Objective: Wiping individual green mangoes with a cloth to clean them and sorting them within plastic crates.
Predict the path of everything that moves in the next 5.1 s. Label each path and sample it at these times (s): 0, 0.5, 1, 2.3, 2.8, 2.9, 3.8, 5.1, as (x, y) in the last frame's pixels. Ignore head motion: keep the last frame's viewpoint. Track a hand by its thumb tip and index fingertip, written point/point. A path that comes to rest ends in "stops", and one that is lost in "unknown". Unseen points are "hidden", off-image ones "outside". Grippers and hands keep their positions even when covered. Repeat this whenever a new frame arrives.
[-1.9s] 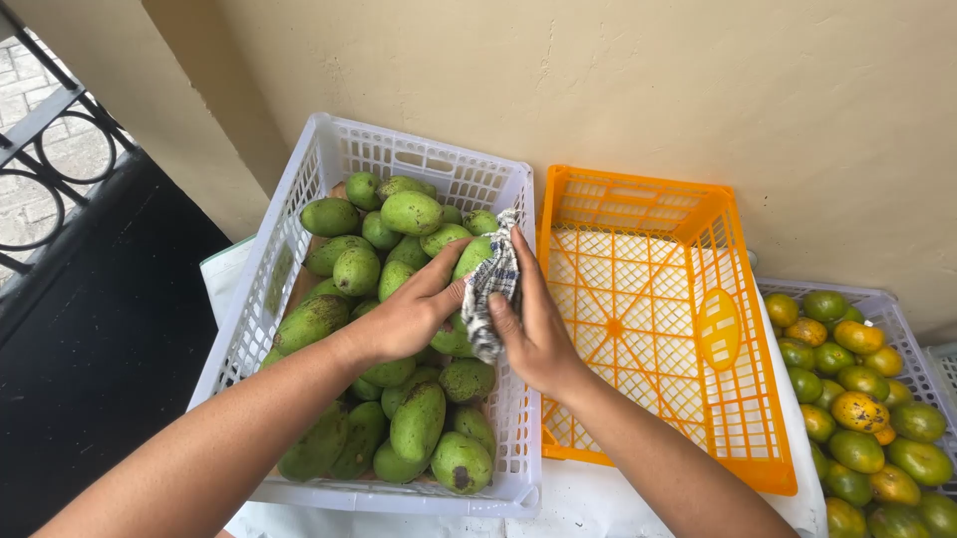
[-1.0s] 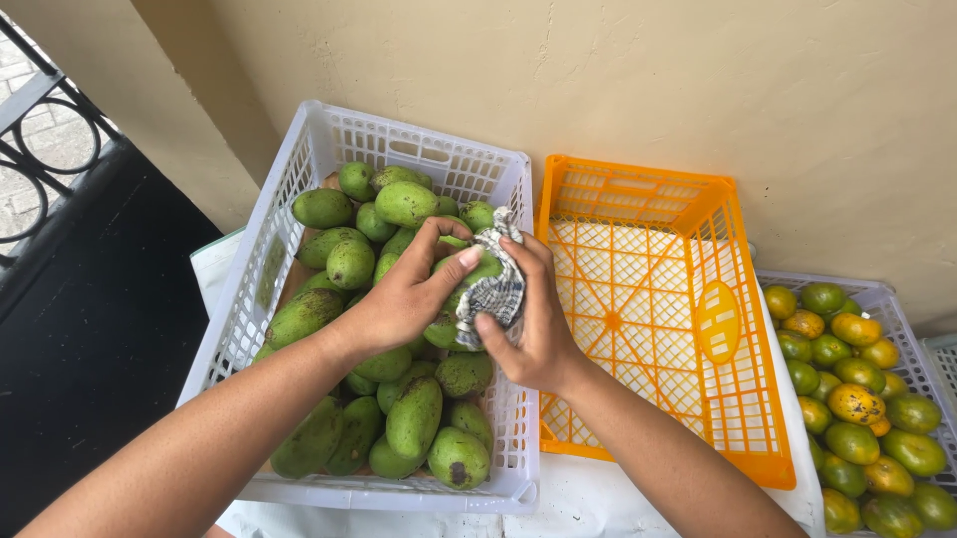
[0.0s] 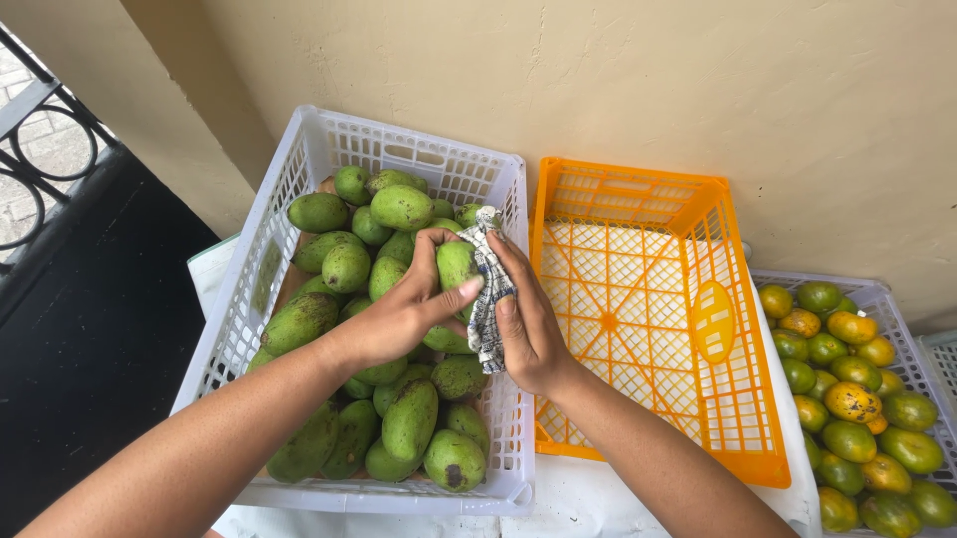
green mango: (461, 269) (454, 237) (469, 250) (478, 272) (465, 253) (463, 250) (468, 255) (479, 281)
black and white checkered cloth: (489, 291) (476, 278) (494, 276) (512, 276) (522, 270) (518, 268) (493, 284) (516, 266)
left hand: (473, 279)/(462, 244) (450, 244)/(443, 212) (474, 269)/(462, 215) (477, 270)/(479, 248) (473, 262)/(453, 227) (462, 248)/(451, 227) (460, 254)/(464, 229) (502, 319)/(495, 242)
right hand: (508, 299)/(489, 236) (480, 297)/(478, 234) (502, 280)/(497, 222) (516, 276)/(501, 230) (528, 269)/(513, 231) (528, 269)/(514, 231) (492, 288)/(482, 232) (520, 264)/(490, 238)

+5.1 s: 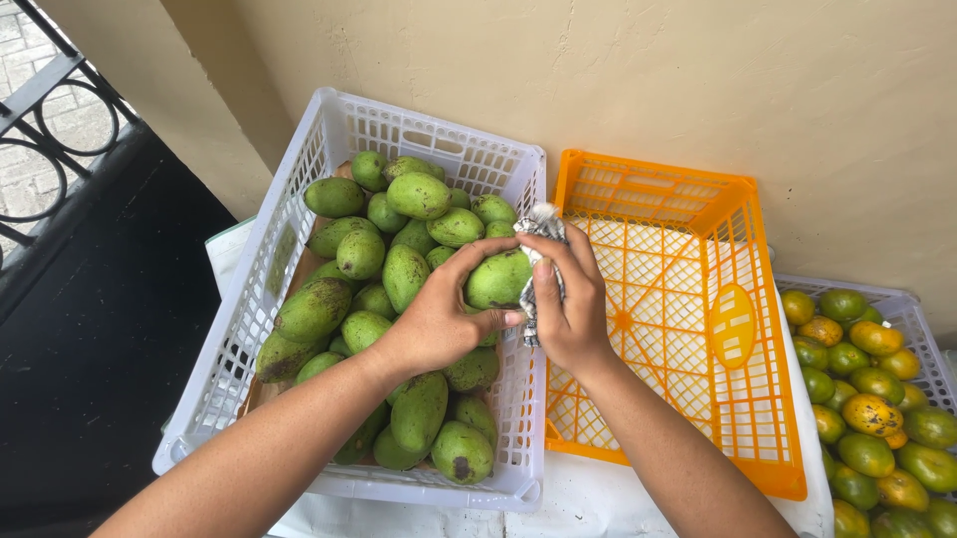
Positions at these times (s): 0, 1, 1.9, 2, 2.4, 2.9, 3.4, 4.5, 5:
green mango: (499, 279) (470, 257) (496, 291) (497, 292) (482, 268) (480, 245) (487, 234) (506, 270) (479, 257)
black and white checkered cloth: (538, 266) (494, 287) (531, 271) (534, 272) (526, 285) (518, 278) (518, 272) (543, 277) (515, 295)
left hand: (522, 320)/(518, 241) (470, 241)/(465, 230) (499, 281)/(514, 242) (501, 294)/(513, 249) (508, 263)/(504, 239) (464, 233)/(475, 212) (490, 256)/(476, 216) (511, 301)/(516, 217) (454, 224)/(475, 227)
right hand: (543, 264)/(513, 236) (483, 296)/(475, 237) (541, 273)/(516, 232) (542, 277)/(521, 236) (508, 295)/(520, 241) (505, 292)/(503, 245) (518, 280)/(502, 235) (529, 276)/(527, 230) (506, 293)/(500, 254)

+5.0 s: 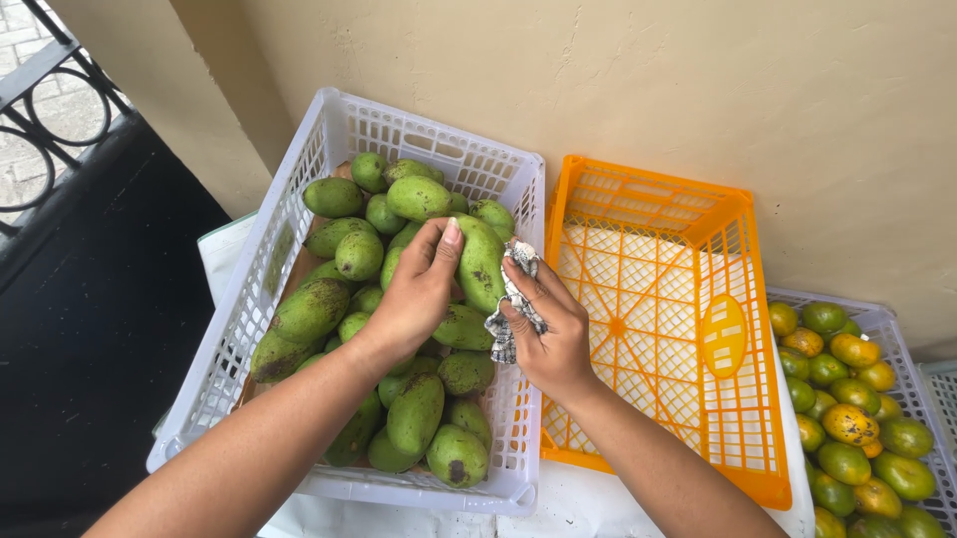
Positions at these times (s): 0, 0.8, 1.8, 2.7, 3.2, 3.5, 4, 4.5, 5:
green mango: (480, 263) (485, 261) (494, 271) (499, 289) (492, 271) (506, 296) (496, 262) (492, 268) (499, 279)
black and white checkered cloth: (514, 302) (520, 273) (540, 277) (531, 279) (526, 280) (542, 285) (553, 274) (525, 289) (534, 288)
left hand: (457, 230)/(476, 233) (489, 256)/(483, 206) (521, 295)/(491, 235) (488, 267)/(491, 217) (484, 257)/(498, 225) (504, 281)/(529, 255) (497, 269)/(480, 238) (505, 283)/(502, 229) (489, 264)/(502, 243)
right hand: (506, 299)/(501, 260) (513, 287)/(522, 238) (544, 285)/(531, 245) (538, 284)/(520, 241) (514, 288)/(509, 249) (532, 281)/(523, 241) (558, 267)/(542, 244) (508, 297)/(509, 235) (507, 294)/(521, 232)

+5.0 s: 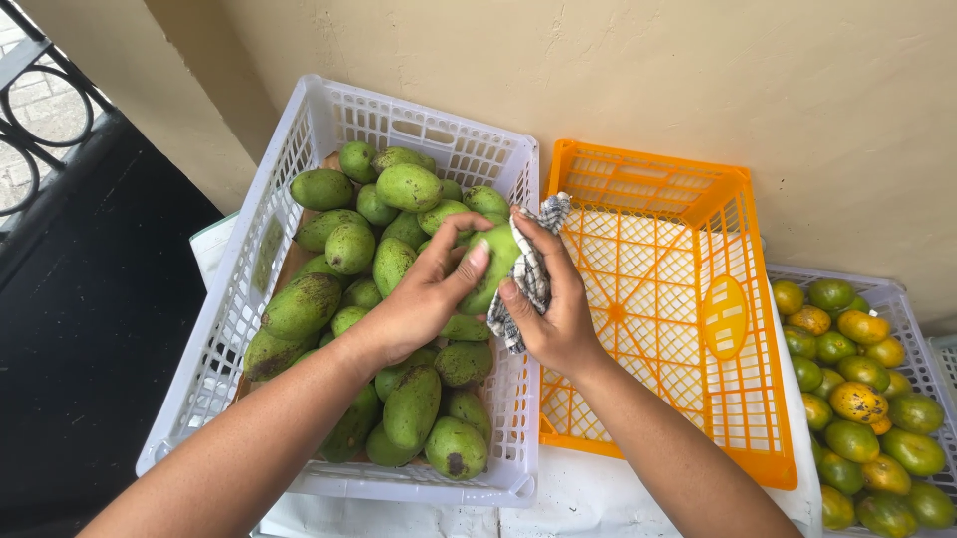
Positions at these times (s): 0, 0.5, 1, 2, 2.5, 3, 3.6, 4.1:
green mango: (492, 265) (492, 255) (479, 247) (426, 204) (483, 242) (457, 224) (468, 242) (480, 257)
black and white checkered cloth: (528, 272) (550, 267) (514, 280) (470, 331) (457, 356) (457, 356) (520, 269) (503, 254)
left hand: (481, 249)/(495, 227) (500, 278)/(486, 224) (459, 227)/(463, 208) (424, 181)/(396, 156) (486, 230)/(479, 201) (433, 195)/(451, 156) (438, 210)/(458, 195) (472, 237)/(485, 208)
right hand: (500, 279)/(513, 215) (540, 252)/(523, 229) (498, 289)/(492, 225) (475, 358)/(463, 252) (479, 294)/(513, 211) (474, 303)/(493, 254) (543, 260)/(540, 240) (515, 267)/(507, 200)

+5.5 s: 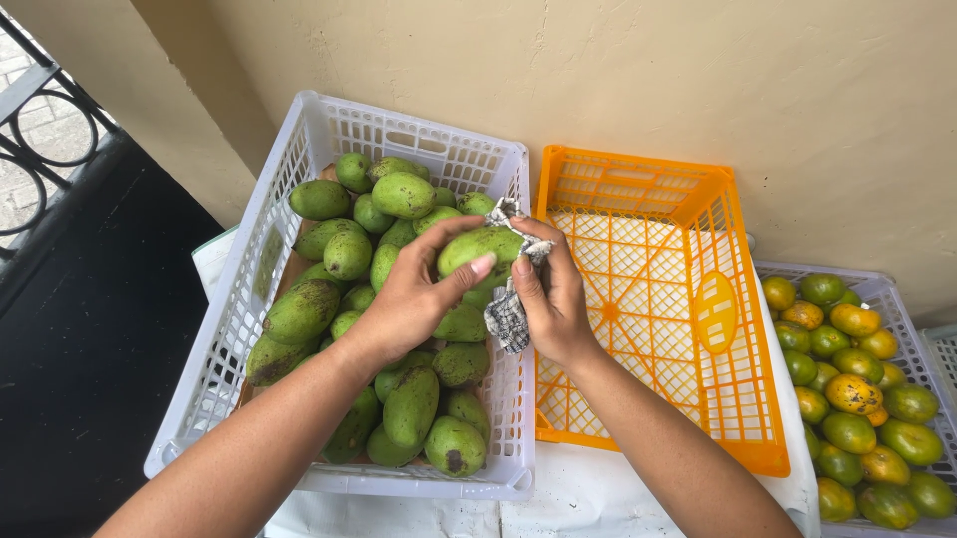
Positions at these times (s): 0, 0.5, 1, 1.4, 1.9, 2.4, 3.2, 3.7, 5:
green mango: (481, 254) (462, 259) (458, 231) (483, 246) (499, 252) (488, 248) (492, 242) (468, 223) (502, 246)
black and white checkered cloth: (513, 281) (502, 283) (482, 261) (509, 258) (522, 251) (512, 256) (526, 270) (486, 264) (541, 273)
left hand: (485, 260)/(482, 223) (413, 206)/(452, 220) (476, 259)/(453, 188) (492, 266)/(481, 201) (494, 278)/(491, 214) (488, 267)/(483, 209) (499, 266)/(472, 219) (459, 214)/(464, 192) (469, 231)/(495, 206)
right hand: (523, 264)/(513, 225) (493, 289)/(489, 251) (500, 286)/(475, 232) (514, 264)/(506, 209) (526, 256)/(529, 198) (506, 264)/(511, 204) (540, 245)/(539, 216) (483, 280)/(479, 219) (554, 228)/(533, 213)

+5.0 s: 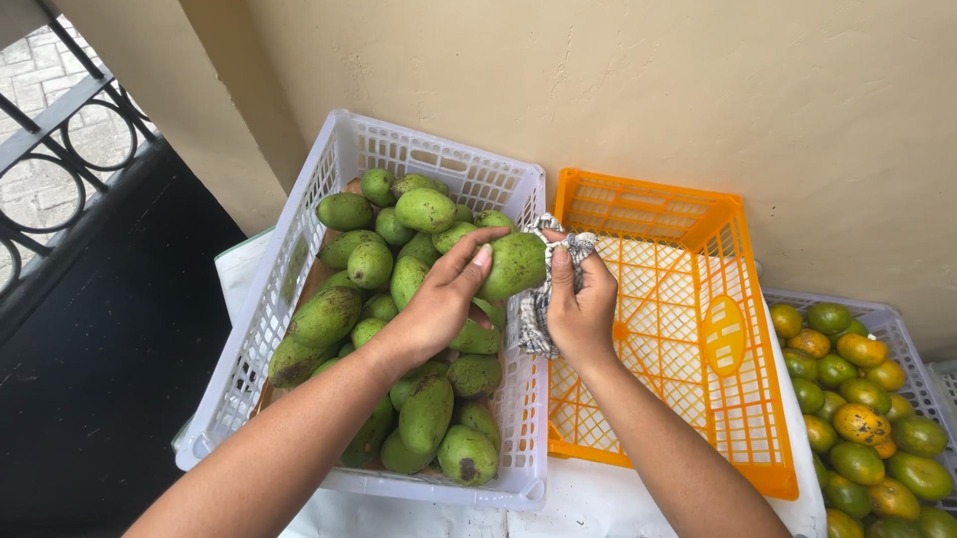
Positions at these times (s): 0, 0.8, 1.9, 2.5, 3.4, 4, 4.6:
green mango: (511, 265) (501, 249) (583, 249) (572, 233) stops
black and white checkered cloth: (549, 291) (505, 349) (505, 349) (505, 349) (481, 324) (494, 287) (510, 320)
left hand: (481, 249)/(506, 226) (505, 279)/(479, 219) (507, 331)/(505, 291) (505, 331)/(497, 291) (431, 304)/(426, 262) (420, 300)/(420, 266) (503, 282)/(500, 291)
right hand: (562, 249)/(542, 234) (526, 270)/(528, 230) (563, 257)/(597, 237) (564, 250)/(585, 214) (492, 321)/(496, 307) (546, 265)/(550, 255) (531, 267)/(545, 241)

